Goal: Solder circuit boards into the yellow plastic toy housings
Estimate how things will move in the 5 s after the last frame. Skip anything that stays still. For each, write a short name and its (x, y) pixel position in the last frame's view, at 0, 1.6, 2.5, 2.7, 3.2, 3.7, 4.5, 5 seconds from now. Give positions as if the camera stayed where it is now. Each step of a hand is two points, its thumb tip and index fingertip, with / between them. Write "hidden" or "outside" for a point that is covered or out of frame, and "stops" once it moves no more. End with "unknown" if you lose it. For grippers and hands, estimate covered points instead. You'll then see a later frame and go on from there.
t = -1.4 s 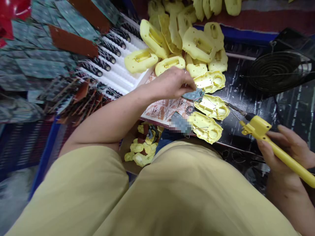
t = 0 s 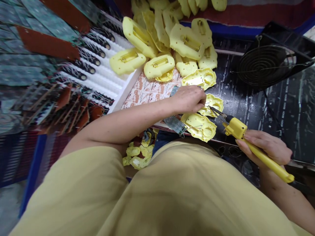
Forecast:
yellow soldering gun: (242, 135) hidden (229, 79) (218, 77) (227, 83) (264, 117) (247, 112) (250, 112)
yellow toy housing: (199, 79) (199, 79) (199, 79) (199, 88) (203, 90) (212, 94) stops
green circuit board: (175, 92) (187, 100) stops
green circuit board: hidden hidden (32, 87) outside (133, 76) (179, 78) stops
left hand: (198, 103)/(201, 107) (168, 92)/(175, 98) (10, 57)/(28, 65) outside (167, 70)/(163, 68) (202, 93)/(206, 94) stops

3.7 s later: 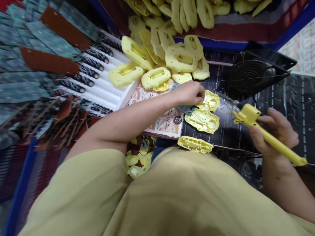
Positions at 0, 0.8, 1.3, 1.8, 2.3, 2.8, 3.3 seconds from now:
yellow soldering gun: (254, 122) (239, 117) (242, 117) (248, 115) (249, 123) (237, 124) (239, 124)
left hand: (198, 100)/(201, 101) (199, 99)/(201, 100) (199, 99)/(202, 99) (199, 100)/(202, 99) (196, 94)/(198, 95) (199, 101)/(199, 103) (200, 100)/(200, 102)
right hand: (245, 124)/(267, 109) (230, 122)/(237, 121) (234, 121)/(241, 122) (242, 121)/(252, 107) (240, 128)/(253, 116) (230, 127)/(237, 131) (228, 129)/(237, 131)

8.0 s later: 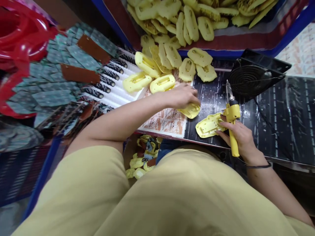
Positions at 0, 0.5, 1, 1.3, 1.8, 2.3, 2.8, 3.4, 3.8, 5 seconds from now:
yellow soldering gun: (232, 118) (239, 117) (248, 117) (251, 117) (252, 119) (250, 120) (248, 119) (246, 119) (239, 118) (237, 113)
yellow toy housing: (190, 109) (198, 115) (198, 110) stops
yellow toy housing: (206, 73) (206, 73) (219, 66) (214, 35) (197, 88) stops
yellow toy housing: (200, 56) (200, 56) (208, 59) (223, 23) (199, 69) (183, 81) (186, 79) (186, 79) (189, 70) (187, 72)
yellow toy housing: (187, 69) (187, 69) (187, 69) (187, 69) (187, 69) (187, 69) (193, 63) (195, 63) (199, 57) (199, 57)
left hand: (192, 106)/(199, 109) (202, 100)/(207, 90) (207, 72)/(220, 62) (209, 24)/(216, 13) (189, 74)/(196, 74) (179, 75)/(188, 74) (181, 72)/(197, 66) (189, 69)/(192, 64) (191, 80)/(192, 72) (185, 92)/(188, 78)
right hand: (216, 130)/(217, 125) (219, 128)/(221, 123) (229, 124)/(230, 122) (231, 124)/(232, 122) (231, 125)/(232, 124) (232, 124)/(232, 125) (230, 125)/(230, 123) (228, 125)/(228, 123) (225, 125)/(224, 122) (218, 124)/(220, 118)

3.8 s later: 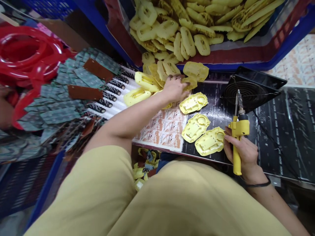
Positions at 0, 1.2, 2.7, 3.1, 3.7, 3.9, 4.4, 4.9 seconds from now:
yellow soldering gun: (238, 132) (235, 127) hidden (225, 129) stops
yellow toy housing: (211, 141) (214, 142) (199, 142) stops
green circuit board: hidden hidden hidden hidden hidden (104, 50) (8, 39) (51, 105)
left hand: (189, 92)/(190, 84) (183, 105)/(185, 92) (153, 67)/(137, 63) (142, 72)/(142, 63) (136, 64)/(137, 45) (127, 63)/(125, 50) (90, 53)/(80, 39) (112, 68)/(117, 65)
right hand: (224, 139)/(222, 137) (217, 137)/(219, 131) unknown

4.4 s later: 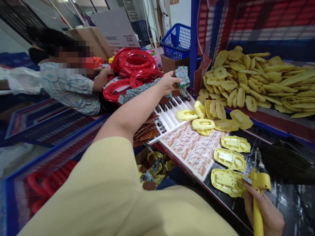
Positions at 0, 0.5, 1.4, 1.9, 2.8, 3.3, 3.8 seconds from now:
green circuit board: (182, 77) (174, 105) (174, 105) (174, 105) (174, 105) hidden hidden
left hand: (182, 82)/(182, 75) (185, 92)/(187, 91) (192, 93)/(195, 90) (180, 99)/(180, 97) (183, 92)/(188, 91) (198, 94)/(193, 88) unknown

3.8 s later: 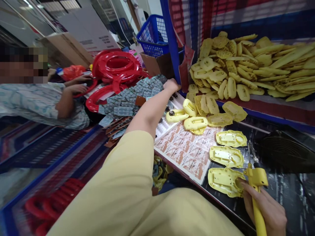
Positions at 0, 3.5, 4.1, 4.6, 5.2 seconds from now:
yellow soldering gun: (256, 182) hidden (249, 178) (260, 196) (280, 230)
yellow toy housing: (226, 182) (226, 182) (226, 174) (233, 175) (233, 175)
brown-backed circuit board: hidden (189, 212) (191, 167) hidden hidden

